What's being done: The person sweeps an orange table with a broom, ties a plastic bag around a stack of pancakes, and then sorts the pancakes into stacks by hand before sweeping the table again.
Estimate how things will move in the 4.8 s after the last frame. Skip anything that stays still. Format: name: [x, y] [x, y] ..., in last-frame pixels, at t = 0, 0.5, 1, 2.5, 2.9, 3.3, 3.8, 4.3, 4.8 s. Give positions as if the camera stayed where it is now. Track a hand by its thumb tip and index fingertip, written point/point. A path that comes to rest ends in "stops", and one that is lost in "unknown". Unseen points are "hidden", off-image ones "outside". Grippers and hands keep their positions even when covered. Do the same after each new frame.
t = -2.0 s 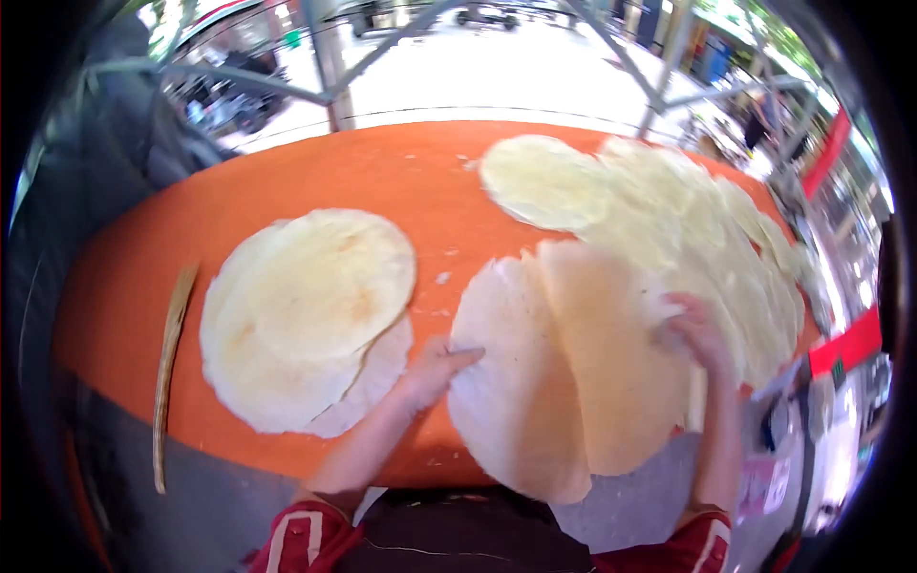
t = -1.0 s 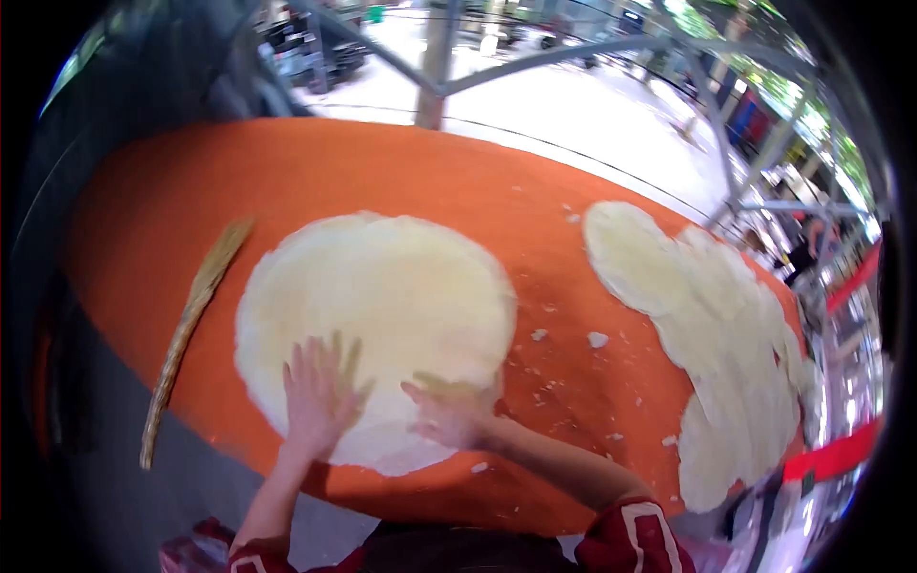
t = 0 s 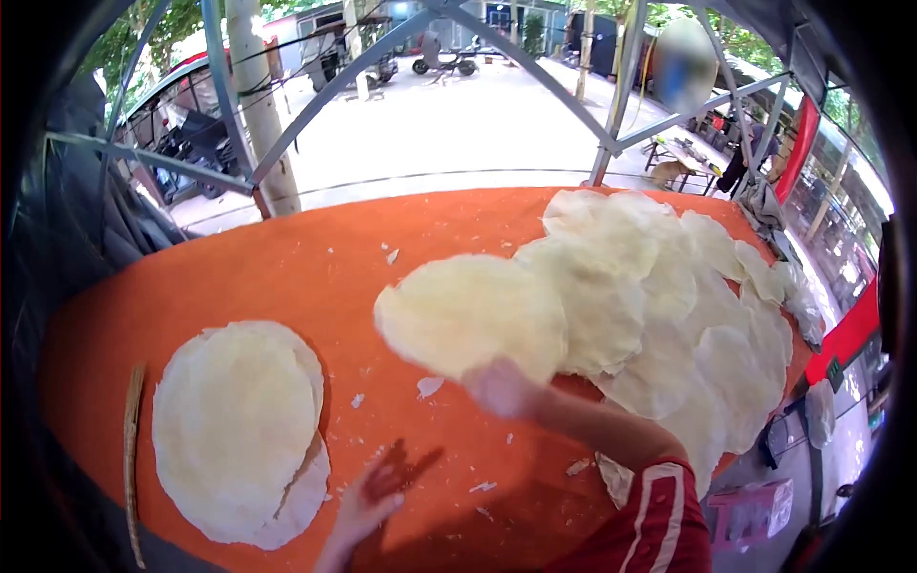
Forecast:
thin round pancake: [470, 315] [480, 416] [492, 341] [219, 378] [219, 378] [219, 378] [219, 378] [219, 378] hidden
thin round pancake: hidden hidden [308, 469] [241, 472] [241, 472] [241, 472] [241, 472] [241, 472] hidden
thin round pancake: [587, 301] [587, 301] hidden [570, 297] [518, 425] [521, 428] [616, 321] [456, 476] [212, 419]
thin round pancake: hidden hidden hidden hidden hidden hidden [452, 467] [410, 401] hidden
left hand: [396, 497]/[385, 463] [436, 466]/[434, 443] [249, 460]/[251, 446] [327, 519]/[311, 491] [460, 477]/[457, 454] [461, 474]/[464, 477] [372, 501]/[377, 502] [395, 512]/[399, 494] [148, 462]/[149, 446]
right hand: [481, 395]/[484, 392] [454, 488]/[457, 446] [524, 297]/[529, 293] [568, 363]/[567, 361] [503, 535]/[493, 513] [492, 482]/[486, 472] [686, 273]/[667, 265] [446, 556]/[437, 523] [542, 489]/[545, 473]

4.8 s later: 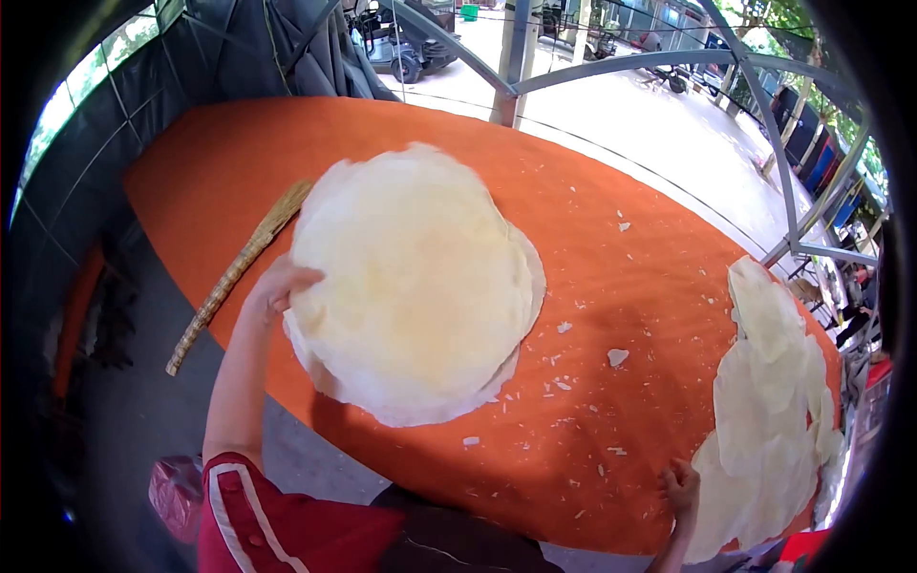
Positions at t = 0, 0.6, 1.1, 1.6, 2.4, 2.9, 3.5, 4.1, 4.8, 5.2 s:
thin round pancake: [408, 272] [368, 274] [368, 274] [368, 274] [368, 274] [368, 274] [368, 274] hidden hidden hidden
thin round pancake: [742, 410] [742, 410] [761, 410] [740, 490] [746, 495] [711, 241] [528, 288] [431, 281] [398, 272] [398, 272]
thin round pancake: [717, 506] [718, 506] [706, 496] [691, 484] [659, 462] [603, 423] hidden hidden hidden hidden
thin round pancake: [758, 309] [758, 309] [758, 309] [758, 309] [758, 309] [758, 309] [758, 309] [758, 309] [758, 309] [763, 350]
thin round pancake: hidden hidden [776, 377] [776, 377] [776, 377] [776, 377] [776, 377] [776, 377] [778, 379] [771, 413]
left hand: [325, 281]/[327, 265] [430, 369]/[419, 329] [648, 519]/[652, 498] [698, 509]/[696, 505] [631, 439]/[633, 436] [554, 429]/[553, 398] [459, 277]/[476, 217] [407, 341]/[396, 289] [642, 483]/[642, 452] [728, 433]/[716, 427]
right hand: [668, 471]/[672, 461] [702, 470]/[712, 460] [746, 461]/[746, 458] [700, 523]/[708, 520] [787, 494]/[786, 488] [684, 313]/[683, 299] [744, 331]/[749, 316] [652, 464]/[662, 465] [767, 402]/[770, 399] [748, 439]/[749, 435]

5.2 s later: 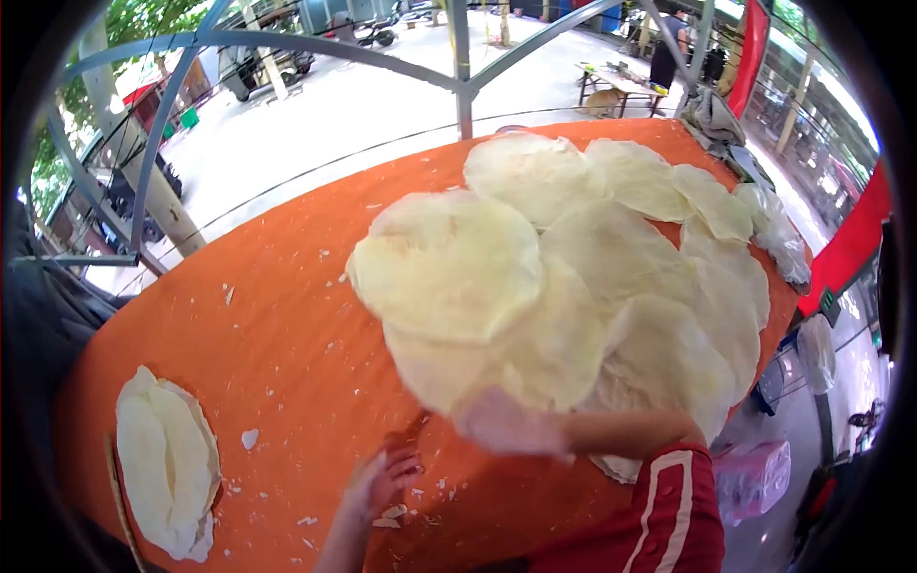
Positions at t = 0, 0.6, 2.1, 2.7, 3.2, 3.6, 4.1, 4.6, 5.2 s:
thin round pancake: [447, 265] [428, 298] [337, 442] [159, 442] [157, 469] stops
thin round pancake: [502, 351] [443, 430] [363, 491] [329, 460] [367, 443] [363, 453] [374, 448] [434, 421] [348, 480]
left hand: [387, 460]/[395, 442] [372, 440]/[364, 427] [256, 518]/[269, 503] [134, 513]/[130, 505] [236, 513]/[232, 502] [357, 502]/[362, 482] [368, 505]/[369, 486] [364, 500]/[370, 491] [315, 491]/[328, 476]
right hand: [467, 426]/[469, 417] [484, 368]/[486, 357] [324, 561]/[316, 542] [356, 519]/[350, 483] [392, 525]/[386, 508] [379, 527]/[383, 491] [351, 499]/[360, 463] [454, 387]/[452, 384] [367, 564]/[364, 530]

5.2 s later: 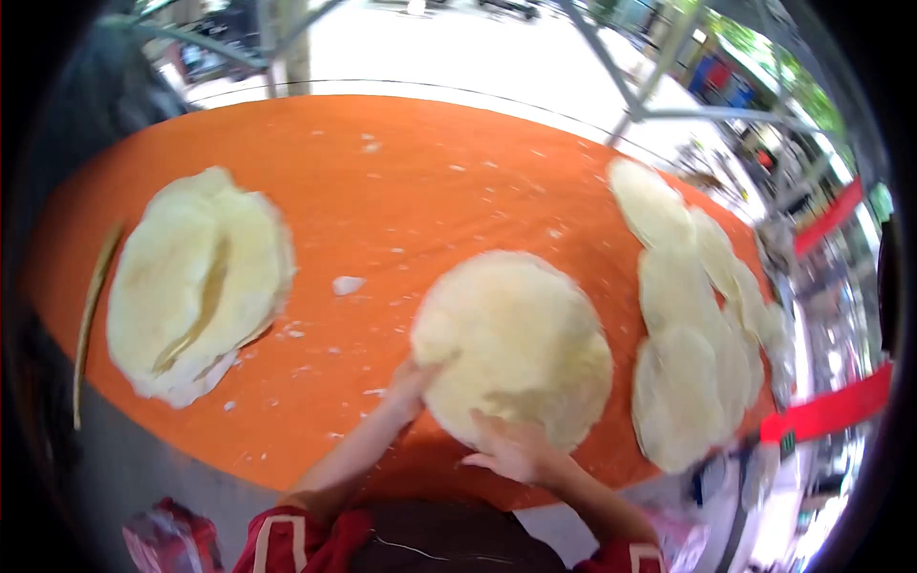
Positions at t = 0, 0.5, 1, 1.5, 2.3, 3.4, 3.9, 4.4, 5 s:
thin round pancake: [512, 351] [267, 200] [194, 274] [186, 275] stops
thin round pancake: [676, 397] [676, 397] [676, 397] [695, 400] [710, 415] [783, 362] [669, 387] [562, 326] [603, 344]
thin round pancake: hidden hidden hidden hidden hidden [644, 403] [584, 368] hidden hidden
thin round pancake: [676, 291] [676, 291] [676, 291] [676, 291] [676, 291] [676, 291] [676, 291] [676, 309] [670, 358]
left hand: [437, 359]/[449, 349] [175, 213]/[180, 192] [198, 341]/[189, 324] [427, 383]/[431, 349] [668, 437]/[667, 406] [593, 407]/[592, 403] [580, 417]/[583, 408] [488, 315]/[475, 291] [691, 390]/[671, 363]
right hand: [480, 447]/[488, 410] [597, 393]/[603, 375] [595, 415]/[610, 391] [657, 444]/[663, 435] [669, 473]/[682, 425] [835, 360]/[834, 365] [638, 450]/[637, 437] [684, 391]/[687, 383] [686, 400]/[687, 395]

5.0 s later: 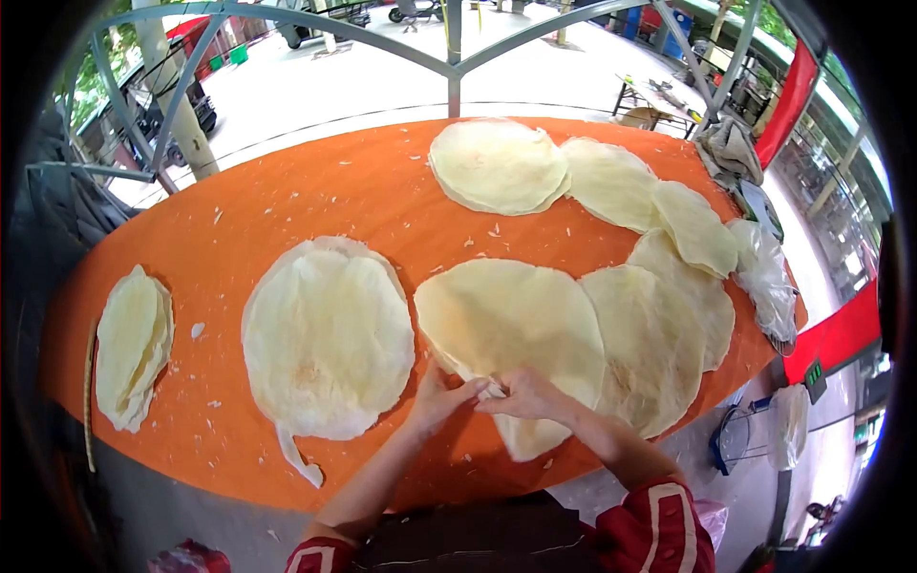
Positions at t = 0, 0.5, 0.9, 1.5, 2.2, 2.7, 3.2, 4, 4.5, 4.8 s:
thin round pancake: [512, 337] [526, 331] [561, 185] [339, 300] [343, 285] hidden hidden hidden hidden hidden
thin round pancake: hidden [458, 365] [363, 355] [412, 394] [412, 394] [412, 394] [412, 394] hidden hidden hidden
thin round pancake: [497, 166] [497, 166] [497, 166] [497, 166] [484, 162] [417, 240] [312, 332] hidden hidden hidden
thin round pancake: hidden hidden hidden hidden hidden [493, 156] [425, 140] [358, 343] [348, 347] [348, 347]
thin round pancake: [645, 351] [645, 351] [645, 351] [645, 351] [645, 351] [645, 351] [645, 351] [626, 345] [552, 394] [558, 396]
left hand: [479, 385]/[457, 349] [441, 382]/[442, 370] [293, 372]/[287, 354] [355, 340]/[333, 300] [405, 286]/[397, 277] [348, 260]/[352, 247] [231, 348]/[206, 342] [372, 375]/[357, 323] [490, 420]/[505, 392] [492, 400]/[500, 396]
right hand: [486, 399]/[498, 391] [553, 340]/[547, 347] [599, 100]/[602, 110] [417, 277]/[423, 278] [498, 219]/[501, 220] [534, 211]/[533, 202] [464, 165]/[462, 166] [609, 409]/[610, 396] [485, 447]/[510, 404] [531, 422]/[535, 415]

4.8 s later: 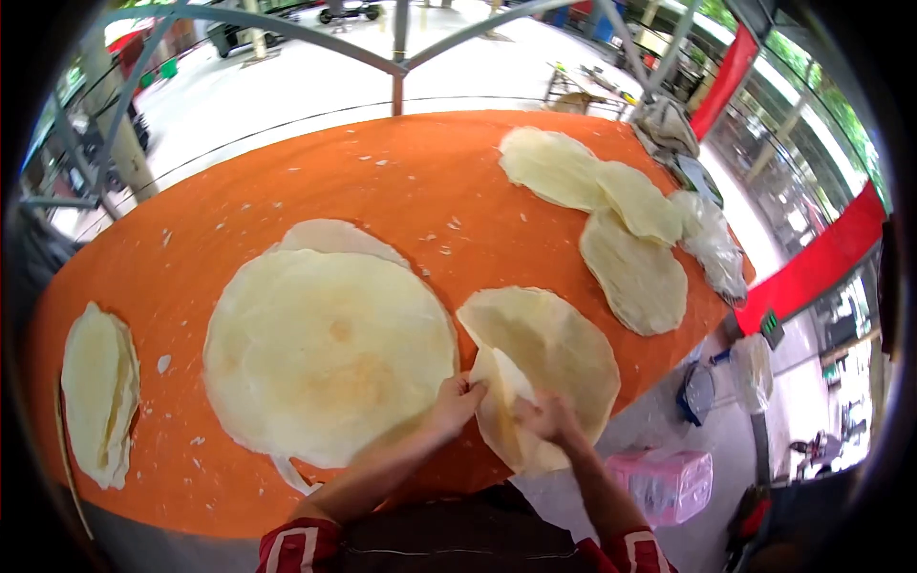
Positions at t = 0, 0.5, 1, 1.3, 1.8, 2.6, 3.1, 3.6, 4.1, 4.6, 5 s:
thin round pancake: [545, 370] [543, 160] [305, 336] [337, 339] [363, 332] [363, 332] [363, 332] hidden hidden hidden hidden
thin round pancake: [633, 275] [633, 275] [633, 275] [633, 275] [632, 273] [708, 243] [609, 352] [313, 317] [310, 342] stops
thin round pancake: hidden hidden hidden hidden hidden [616, 320] [610, 261] hidden hidden hidden hidden
thin round pancake: [638, 201] [638, 201] [638, 201] [638, 201] [638, 201] [638, 201] [638, 201] [638, 201] [638, 201] [645, 201] [640, 242]
left hand: [489, 383]/[495, 377] [236, 330]/[237, 334] [236, 384]/[211, 367] [340, 405]/[324, 364] [536, 381]/[529, 346] [586, 358]/[573, 335] [576, 319]/[569, 333] [248, 399]/[255, 407] [252, 466]/[241, 464] [449, 398]/[432, 389] [584, 319]/[571, 316]
right hand: [526, 398]/[527, 391] [608, 110]/[600, 117] [367, 416]/[358, 390] [564, 336]/[563, 326] [648, 315]/[647, 303] [752, 243]/[748, 236] [638, 408]/[633, 390] [602, 380]/[605, 364] [564, 332]/[571, 331] [647, 239]/[648, 233] [632, 287]/[632, 287]

